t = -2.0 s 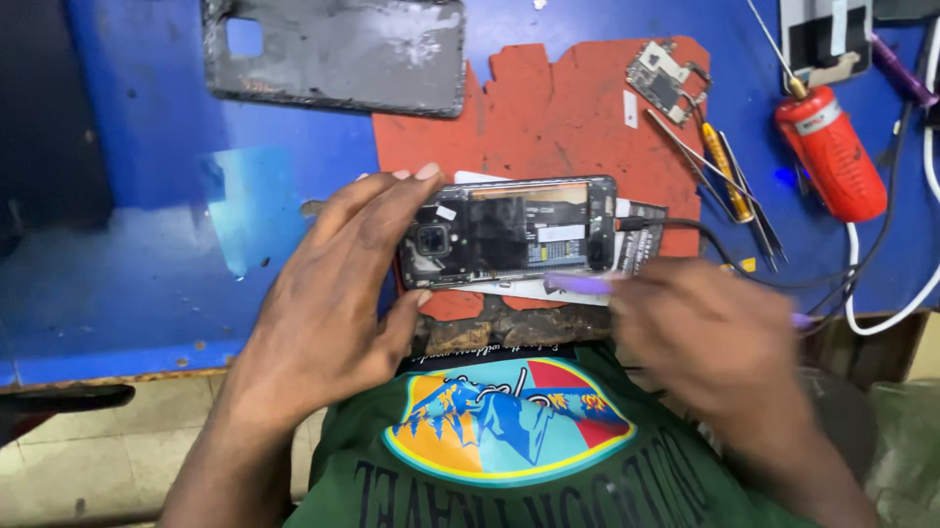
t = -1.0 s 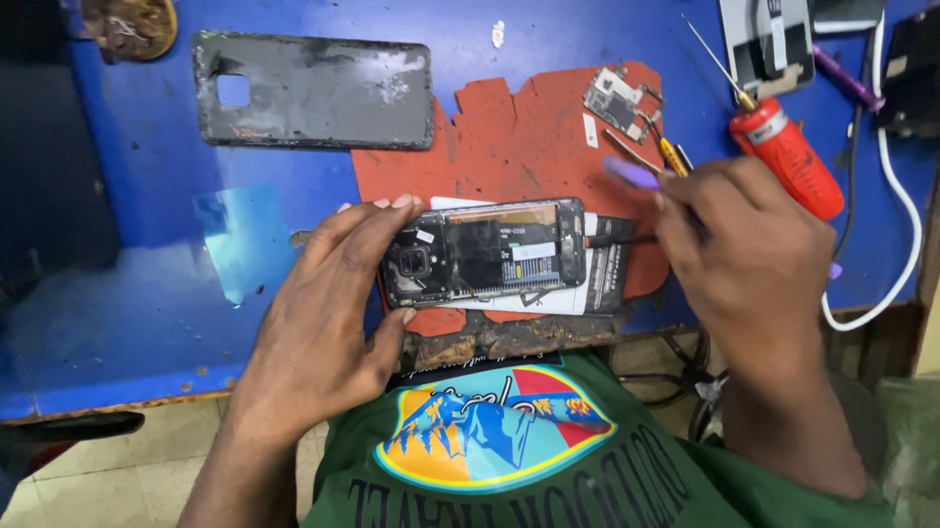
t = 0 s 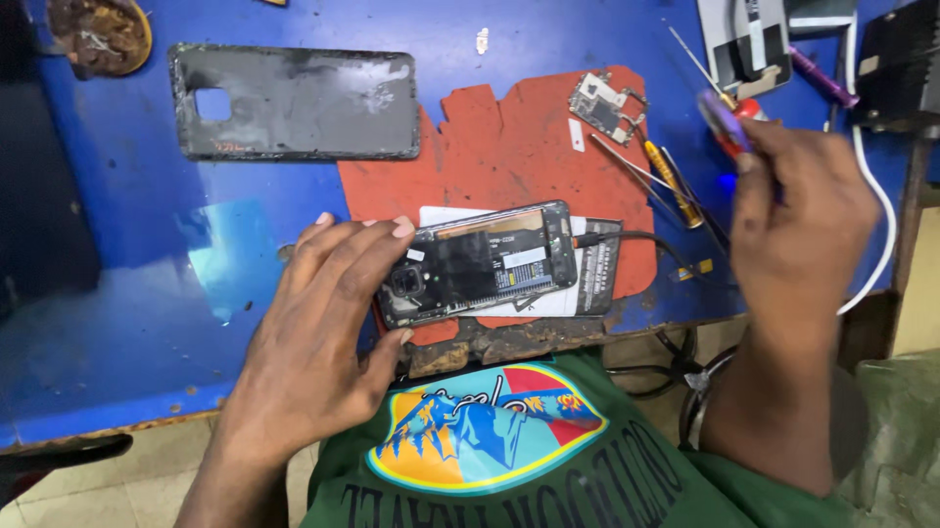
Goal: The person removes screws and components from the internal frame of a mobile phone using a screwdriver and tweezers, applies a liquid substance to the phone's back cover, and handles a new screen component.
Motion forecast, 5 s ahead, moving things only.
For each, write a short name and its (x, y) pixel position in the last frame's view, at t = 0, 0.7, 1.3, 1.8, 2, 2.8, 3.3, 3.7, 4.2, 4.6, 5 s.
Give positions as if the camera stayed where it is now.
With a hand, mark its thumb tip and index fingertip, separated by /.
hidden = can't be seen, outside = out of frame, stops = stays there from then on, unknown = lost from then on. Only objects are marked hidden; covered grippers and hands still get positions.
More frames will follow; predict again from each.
opened smartphone: (476, 264) (470, 266) (463, 261) (460, 258) (459, 260) (458, 255) (456, 256) (457, 257) (466, 262) (478, 261) (486, 258)
purple toothbrush: (756, 164) (686, 145) (695, 152) stops
shorter steel tweezers: (634, 169) (568, 239) (527, 282) (503, 286) (514, 285) (493, 291) (511, 287) (519, 292) (594, 255) (766, 167) (604, 190)
long steel tweezers: (695, 202) (695, 202) (695, 202) (695, 202) (695, 202) (695, 202) (695, 202) (695, 202) (695, 202) (690, 194) (685, 184)
left hand: (405, 334)/(401, 224) (436, 345)/(417, 243) (436, 348)/(423, 269) (433, 342)/(422, 266) (433, 345)/(422, 268) (433, 343)/(417, 283) (430, 344)/(422, 270) (432, 343)/(420, 269) (433, 345)/(424, 268) (427, 335)/(427, 255) (439, 326)/(439, 248)
right hand: (756, 165)/(752, 139) (690, 158)/(700, 154) (485, 269)/(492, 260) (462, 263)/(461, 255) (470, 260)/(472, 255) (441, 275)/(444, 267) (447, 265)/(452, 252) (448, 273)/(453, 261) (513, 230)/(531, 222) (683, 170)/(708, 144) (702, 163)/(715, 143)

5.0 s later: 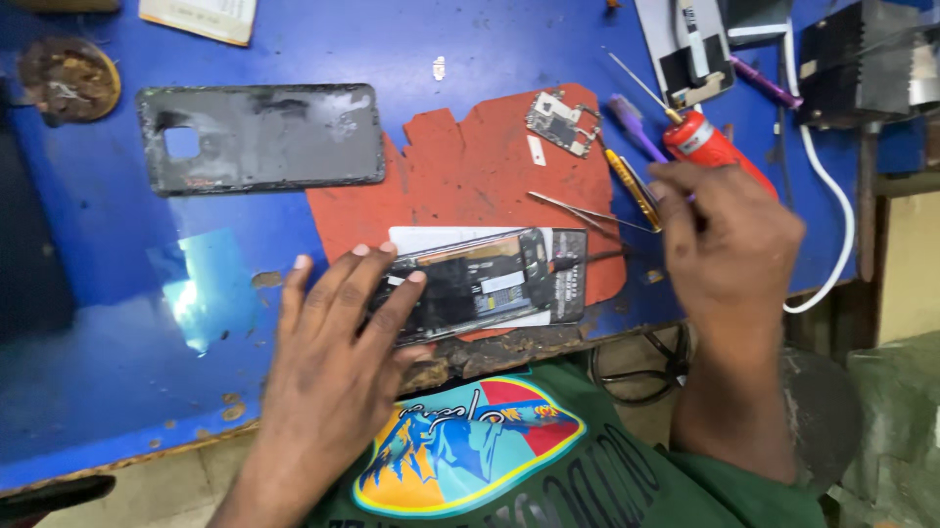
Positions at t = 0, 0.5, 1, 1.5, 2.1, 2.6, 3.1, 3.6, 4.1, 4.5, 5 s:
opened smartphone: (463, 285) (438, 290) (449, 292) (439, 288) (435, 286) (433, 290) (436, 287) (432, 285) (436, 284) stops
long steel tweezers: (634, 205) (635, 194) (617, 250) (558, 284) (576, 266) (544, 276) (533, 274) (505, 280) (512, 271) stops
left hand: (422, 352)/(417, 279) (438, 357)/(437, 308) (428, 360)/(444, 303) (423, 352)/(437, 296) (422, 349)/(437, 298) (422, 356)/(435, 300) (426, 351)/(438, 301) (427, 344)/(439, 298) (426, 344)/(442, 306) (429, 342)/(444, 308) (429, 347)/(439, 315)
right hand: (653, 187)/(663, 169) (645, 219)/(659, 195) (565, 262)/(591, 231) (505, 278)/(532, 260) (520, 262)/(543, 247) (489, 273)/(504, 260) (483, 278)/(495, 262) (466, 285)/(469, 268) (466, 274)/(470, 257) (460, 276)/(463, 258) (457, 270)/(462, 255)

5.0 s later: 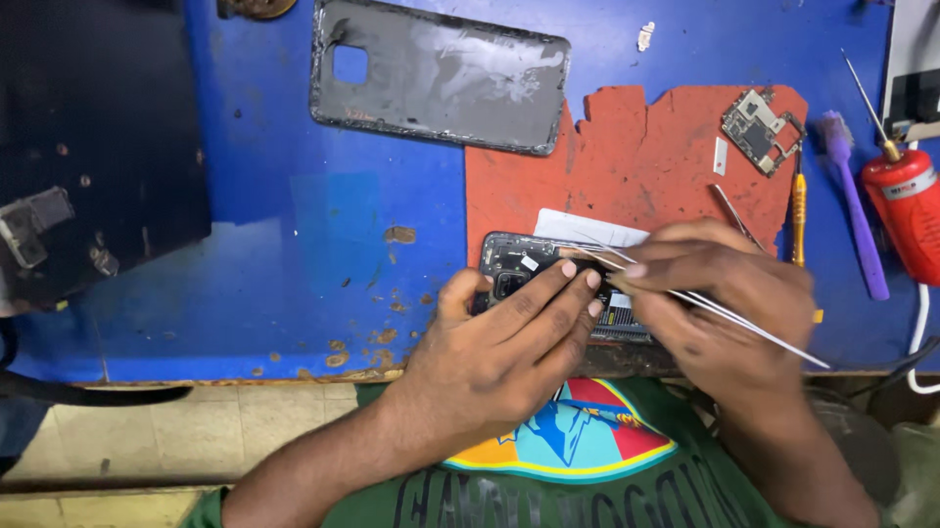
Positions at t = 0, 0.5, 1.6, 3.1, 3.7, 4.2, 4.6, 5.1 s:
opened smartphone: (587, 287) (547, 271) (525, 262) (593, 289) (597, 285) (591, 281) (586, 286) (590, 291)
long steel tweezers: (695, 301) (649, 297) (624, 291) (852, 342) (812, 419) (796, 425) (788, 400) (718, 397)
left hand: (558, 353)/(576, 321) (555, 355)/(571, 326) (557, 352)/(574, 323) (565, 346)/(603, 303) (582, 341)/(606, 303) (573, 342)/(605, 298) (565, 339)/(597, 303) (539, 338)/(611, 282)
right hand: (614, 278)/(631, 266) (581, 279)/(598, 262) (564, 283)/(575, 265) (776, 311)/(798, 304) (745, 392)/(767, 382) (730, 401)/(750, 393) (718, 396)/(723, 373) (662, 399)/(670, 379)

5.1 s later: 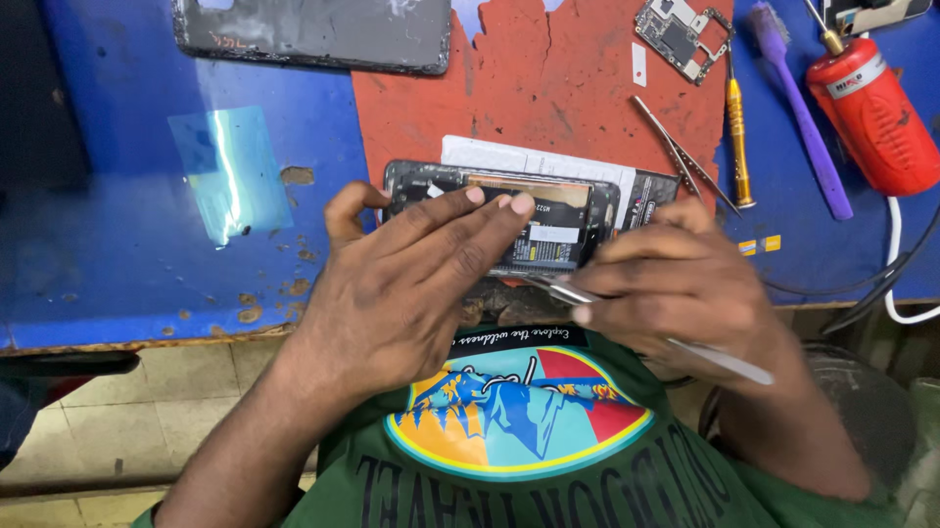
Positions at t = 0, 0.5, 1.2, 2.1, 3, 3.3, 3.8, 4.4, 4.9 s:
long steel tweezers: (646, 329) (631, 330) (613, 340) (695, 336) (522, 276) (523, 305) (517, 318) (527, 302) (535, 304)
left hand: (459, 280)/(517, 207) (486, 284)/(516, 201) (494, 287)/(504, 193) (429, 285)/(415, 152) (416, 287)/(369, 143) (417, 288)/(358, 141) (415, 294)/(363, 149) (419, 298)/(369, 146) (421, 295)/(375, 146)
right hand: (592, 338)/(598, 314) (570, 333)/(584, 316) (548, 336)/(555, 319) (624, 324)/(635, 312) (454, 251)/(463, 243) (447, 274)/(457, 264) (440, 293)/(458, 276) (454, 279)/(471, 268) (455, 276)/(480, 263)

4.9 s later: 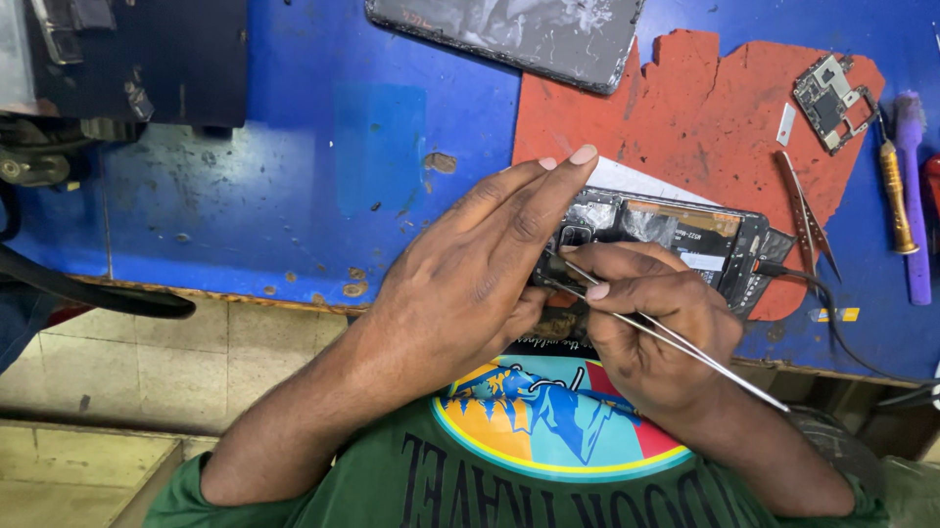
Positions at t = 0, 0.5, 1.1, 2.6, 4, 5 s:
long steel tweezers: (670, 336) (682, 338) (675, 337) (661, 357) (672, 352) (680, 345)
right hand: (581, 291)/(617, 285) (598, 292)/(629, 289) (589, 292)/(623, 284) (575, 313)/(604, 310) (584, 307)/(610, 306) (588, 308)/(615, 302)

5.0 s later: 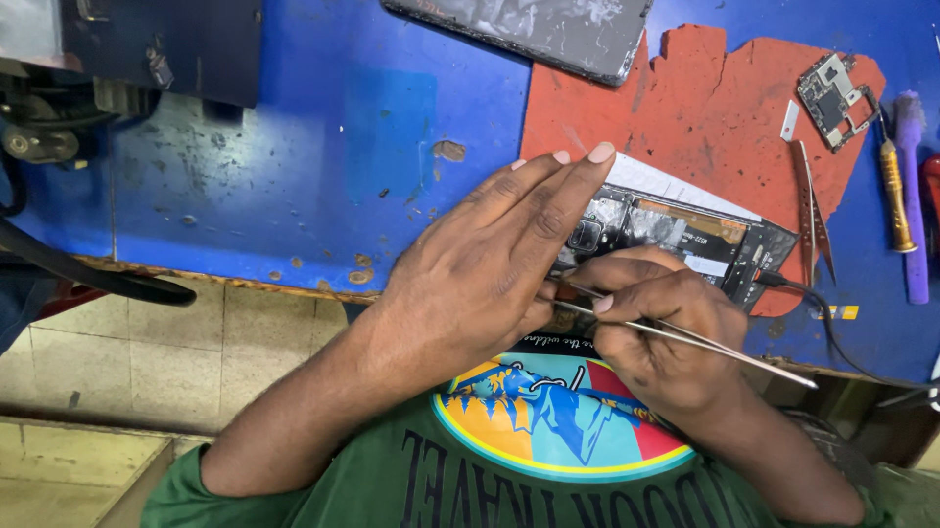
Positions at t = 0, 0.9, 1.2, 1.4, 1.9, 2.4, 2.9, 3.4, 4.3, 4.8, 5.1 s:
opened smartphone: (656, 246) (664, 248) (675, 246) (676, 247) (671, 246) (669, 247) (686, 241) (693, 243) (682, 247) (671, 241) (665, 241)
long steel tweezers: (684, 337) (705, 328) (727, 344) (723, 346) (702, 358) (731, 345) (876, 328) (898, 335) (692, 331) stops
left hand: (552, 301)/(595, 154) (534, 277)/(608, 166) (546, 277)/(608, 166) (559, 286)/(606, 167) (550, 286)/(598, 165) (547, 282)/(601, 174) (557, 291)/(557, 274) (526, 233)/(508, 146) (554, 285)/(618, 168) (546, 282)/(607, 166) (553, 284)/(604, 168)
right hand: (594, 302)/(622, 295) (624, 310)/(641, 303) (635, 317)/(659, 310) (631, 319)/(655, 314) (602, 322)/(637, 315) (642, 314)/(670, 309) (834, 343)/(863, 304) (885, 349)/(901, 308) (618, 307)/(645, 301) (609, 308)/(641, 297) (611, 311)/(645, 297)

